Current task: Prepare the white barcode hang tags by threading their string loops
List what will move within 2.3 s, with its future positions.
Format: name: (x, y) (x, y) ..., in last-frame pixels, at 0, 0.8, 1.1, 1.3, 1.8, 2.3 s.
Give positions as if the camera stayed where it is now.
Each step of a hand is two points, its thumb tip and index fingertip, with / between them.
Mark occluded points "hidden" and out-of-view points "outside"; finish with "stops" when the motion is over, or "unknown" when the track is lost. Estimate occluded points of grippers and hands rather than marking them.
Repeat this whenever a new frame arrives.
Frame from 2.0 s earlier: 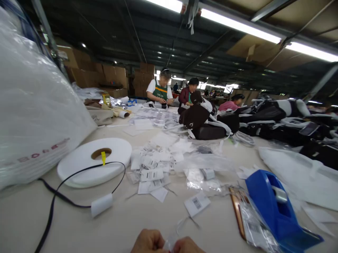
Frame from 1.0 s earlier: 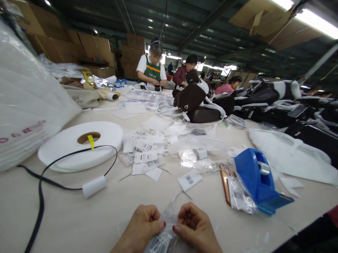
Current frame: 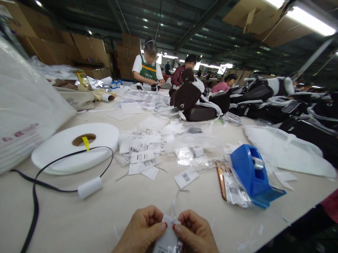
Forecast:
left hand: (169, 221)/(165, 224) (172, 229)/(170, 229) (172, 227)/(167, 229) (165, 206)/(162, 221) (171, 234)/(159, 240) (173, 230)/(170, 221)

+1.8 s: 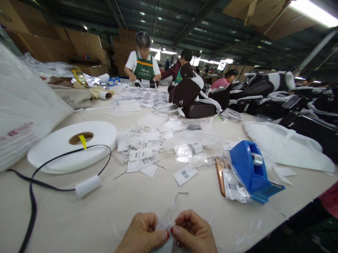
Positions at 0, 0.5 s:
left hand: (169, 231)/(158, 236) (172, 226)/(168, 217)

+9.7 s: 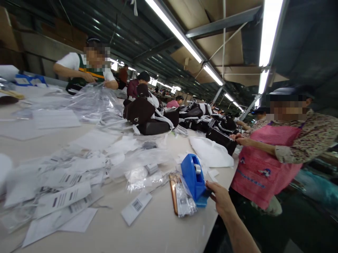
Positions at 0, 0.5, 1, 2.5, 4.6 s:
right hand: (206, 178)/(205, 183) (207, 196)/(205, 199) outside outside outside

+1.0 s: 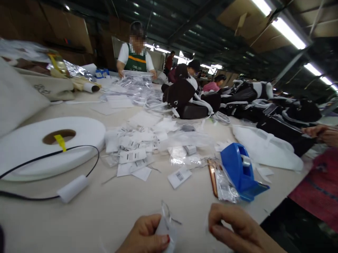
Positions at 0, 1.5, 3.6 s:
white barcode hang tag in clear sleeve: hidden (163, 233) (169, 239)
right hand: (213, 227)/(214, 235) (173, 240)/(175, 234) (175, 241)/(169, 224)

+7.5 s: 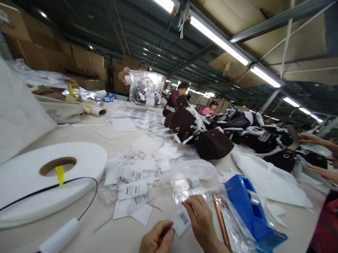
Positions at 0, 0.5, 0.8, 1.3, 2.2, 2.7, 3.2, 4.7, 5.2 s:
white barcode hang tag with string: (182, 220) (182, 220) (182, 220) (182, 220) (182, 220) (182, 220) (183, 218) (189, 228) (189, 234)
small clear plastic sleeve: (180, 208) (176, 233) outside outside outside outside outside outside outside
right hand: (186, 203)/(183, 209) (183, 238)/(185, 222) (179, 231)/(183, 242) (182, 238)/(181, 232) outside/(179, 243) (205, 214)/(197, 207) (197, 206)/(195, 212) (204, 212)/(204, 219) (197, 219)/(198, 224)

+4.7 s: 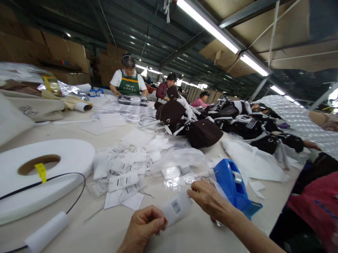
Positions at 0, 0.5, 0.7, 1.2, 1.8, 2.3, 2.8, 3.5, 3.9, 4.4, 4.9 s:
white barcode hang tag with string: (176, 207) (175, 212) (172, 211) (170, 213) (166, 209) (176, 228) (179, 227) (178, 225) (163, 206) (165, 208) (166, 205)
small clear plastic sleeve: (166, 231) (169, 237) (168, 240) (167, 244) (166, 238) (182, 247) (181, 245) (182, 249) (168, 239) (166, 245) (168, 240)
left hand: (166, 218)/(163, 224) (171, 227)/(167, 235) (171, 227)/(168, 235) (174, 231)/(167, 235) (170, 219)/(162, 229) (178, 244)/(170, 247) (176, 241)/(170, 247) (179, 242)/(171, 247) (167, 216)/(164, 227) (169, 221)/(164, 230) (166, 214)/(170, 219)
right hand: (192, 193)/(192, 199) (184, 200)/(185, 203) (181, 199)/(182, 204) (178, 194)/(180, 200) (197, 204)/(198, 194) (177, 228)/(166, 219) (180, 205)/(173, 207) (182, 197)/(172, 201) (189, 201)/(178, 204) (168, 222)/(166, 225) (171, 221)/(169, 225)

